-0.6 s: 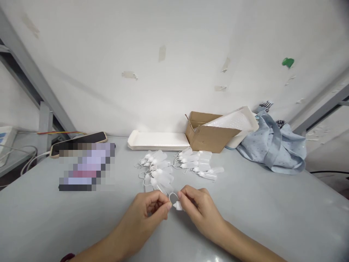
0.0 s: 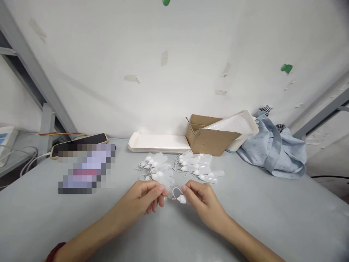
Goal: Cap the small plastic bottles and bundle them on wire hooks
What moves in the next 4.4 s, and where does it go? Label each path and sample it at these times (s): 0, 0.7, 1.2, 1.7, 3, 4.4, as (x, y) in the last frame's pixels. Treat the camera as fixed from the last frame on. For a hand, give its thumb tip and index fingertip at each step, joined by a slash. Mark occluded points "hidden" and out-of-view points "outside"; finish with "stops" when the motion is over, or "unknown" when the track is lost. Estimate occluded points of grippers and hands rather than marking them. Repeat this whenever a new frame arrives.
small translucent bottle with white tethered cap: (184, 199) (179, 211) (168, 173) (164, 170) stops
small translucent bottle with white tethered cap: (202, 171) (202, 171) (203, 172) (203, 172) (186, 185) (181, 195)
left hand: (166, 186)/(169, 200) (174, 206)/(170, 222) (156, 173)/(154, 187) (150, 163)/(148, 176) (164, 183)/(164, 177) (168, 192)/(167, 203)
right hand: (183, 186)/(193, 202) (178, 196)/(189, 212) (191, 173)/(191, 182) (199, 167)/(198, 168) (183, 187)/(178, 186) (182, 189)/(173, 197)

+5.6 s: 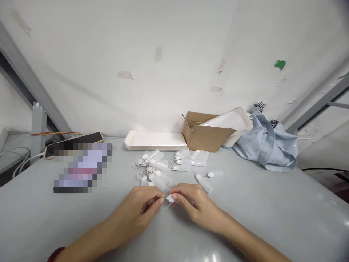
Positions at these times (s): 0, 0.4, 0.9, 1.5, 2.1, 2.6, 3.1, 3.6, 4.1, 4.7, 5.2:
small translucent bottle with white tethered cap: (173, 199) (175, 193) (175, 195) (174, 198) (162, 172) (162, 172) hidden hidden hidden hidden hidden
small translucent bottle with white tethered cap: (204, 183) (204, 183) (204, 183) (204, 183) (201, 176) (197, 174) (185, 182) (179, 194) (179, 191) (179, 195) (178, 196)
left hand: (163, 199)/(161, 212) (165, 198)/(168, 202) (166, 195)/(166, 205) (165, 198)/(165, 209) (148, 165)/(146, 161) (156, 169)/(156, 163) (160, 181)/(161, 178) (163, 183)/(164, 187) (163, 185)/(164, 194) (167, 191)/(170, 199) (167, 194)/(169, 203)
right hand: (174, 194)/(165, 200) (176, 189)/(166, 193) (175, 190)/(167, 197) (174, 194)/(167, 201) (196, 178)/(199, 173) (193, 176)/(193, 176) (183, 181)/(178, 181) (178, 188)/(171, 199) (179, 186)/(172, 198) (178, 186)/(170, 200) (177, 189)/(168, 198)

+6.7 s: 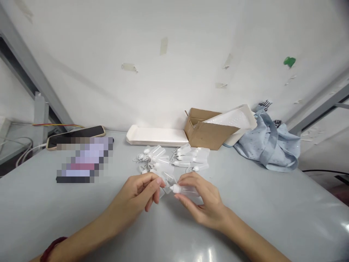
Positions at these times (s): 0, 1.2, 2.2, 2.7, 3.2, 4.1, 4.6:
small translucent bottle with white tethered cap: (184, 191) (164, 167) hidden hidden hidden hidden hidden
small translucent bottle with white tethered cap: (201, 167) (201, 168) (190, 182) (186, 186) (186, 187) (186, 190) (181, 194)
left hand: (163, 178)/(162, 195) (147, 156)/(149, 158) (166, 186)/(167, 191) (169, 187)/(168, 199) (168, 187)/(167, 199) (169, 189)/(165, 203) (169, 192)/(163, 206)
right hand: (179, 195)/(179, 187) (206, 171)/(196, 169) (185, 186)/(180, 180) (181, 192)/(177, 185) (180, 194)/(177, 185) (178, 197)/(175, 189) (175, 200)/(172, 193)

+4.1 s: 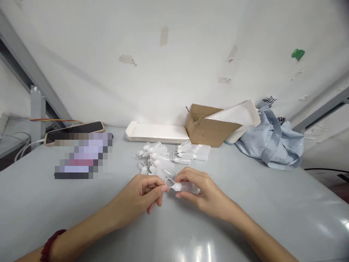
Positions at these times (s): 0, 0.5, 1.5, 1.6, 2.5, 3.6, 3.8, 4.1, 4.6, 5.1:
small translucent bottle with white tethered cap: (186, 187) (180, 191) (179, 192) (180, 189) (179, 191) (154, 176) hidden hidden hidden hidden
small translucent bottle with white tethered cap: (183, 161) (183, 161) (183, 161) (183, 161) (183, 161) (187, 157) (188, 158) (183, 165) (181, 169) (178, 173)
left hand: (169, 187)/(165, 201) (169, 190)/(162, 203) (168, 189)/(160, 205) (166, 185)/(161, 201) (167, 187)/(162, 197) (151, 159)/(144, 170) (156, 163)/(156, 165) (159, 170)/(162, 169) (163, 175)/(158, 188) (161, 169)/(160, 185)
right hand: (178, 194)/(175, 186) (175, 197)/(171, 190) (172, 198)/(170, 191) (173, 196)/(170, 187) (168, 201)/(170, 189) (193, 158)/(189, 155) (195, 158)/(190, 156) (190, 163)/(184, 162) (187, 167)/(182, 166) (184, 171)/(179, 171)

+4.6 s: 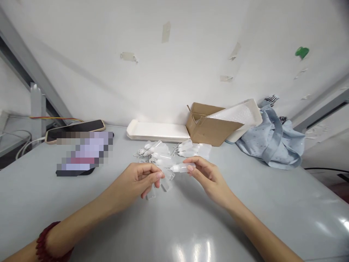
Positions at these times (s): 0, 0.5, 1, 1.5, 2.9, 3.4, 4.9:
small translucent bottle with white tethered cap: (182, 168) (179, 172) (180, 172) (181, 173) (177, 176) (176, 177) (163, 173)
left hand: (165, 174)/(159, 187) (163, 168)/(162, 184) (163, 169)/(163, 184) (163, 169)/(160, 185) (157, 165)/(158, 183) (165, 177)/(159, 190) (143, 152)/(145, 153)
right hand: (189, 166)/(184, 165) (186, 170)/(181, 170) (186, 171)/(181, 172) (186, 173)/(181, 172) (183, 178)/(177, 175) (182, 177)/(176, 176) (189, 162)/(188, 160)

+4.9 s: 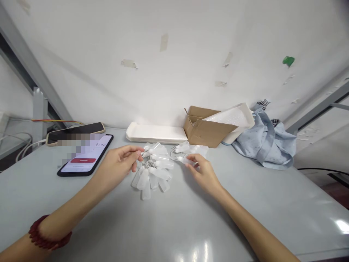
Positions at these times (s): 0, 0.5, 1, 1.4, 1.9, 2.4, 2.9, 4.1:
small translucent bottle with white tethered cap: (186, 160) (178, 167) (180, 167) (178, 171) (177, 172) (176, 177) stops
left hand: (142, 152)/(144, 154) (155, 161)/(151, 178) (159, 169)/(156, 179) (159, 175)/(162, 179) (159, 175)/(163, 182) (157, 180)/(159, 188) (157, 181)/(161, 190) (158, 183)/(156, 196)
right hand: (187, 163)/(185, 161) (185, 167)/(182, 165) (184, 168)/(181, 163) (181, 173)/(178, 168) (181, 172)/(177, 169) (179, 179)/(175, 174) (178, 181)/(172, 175) (178, 179)/(173, 176)

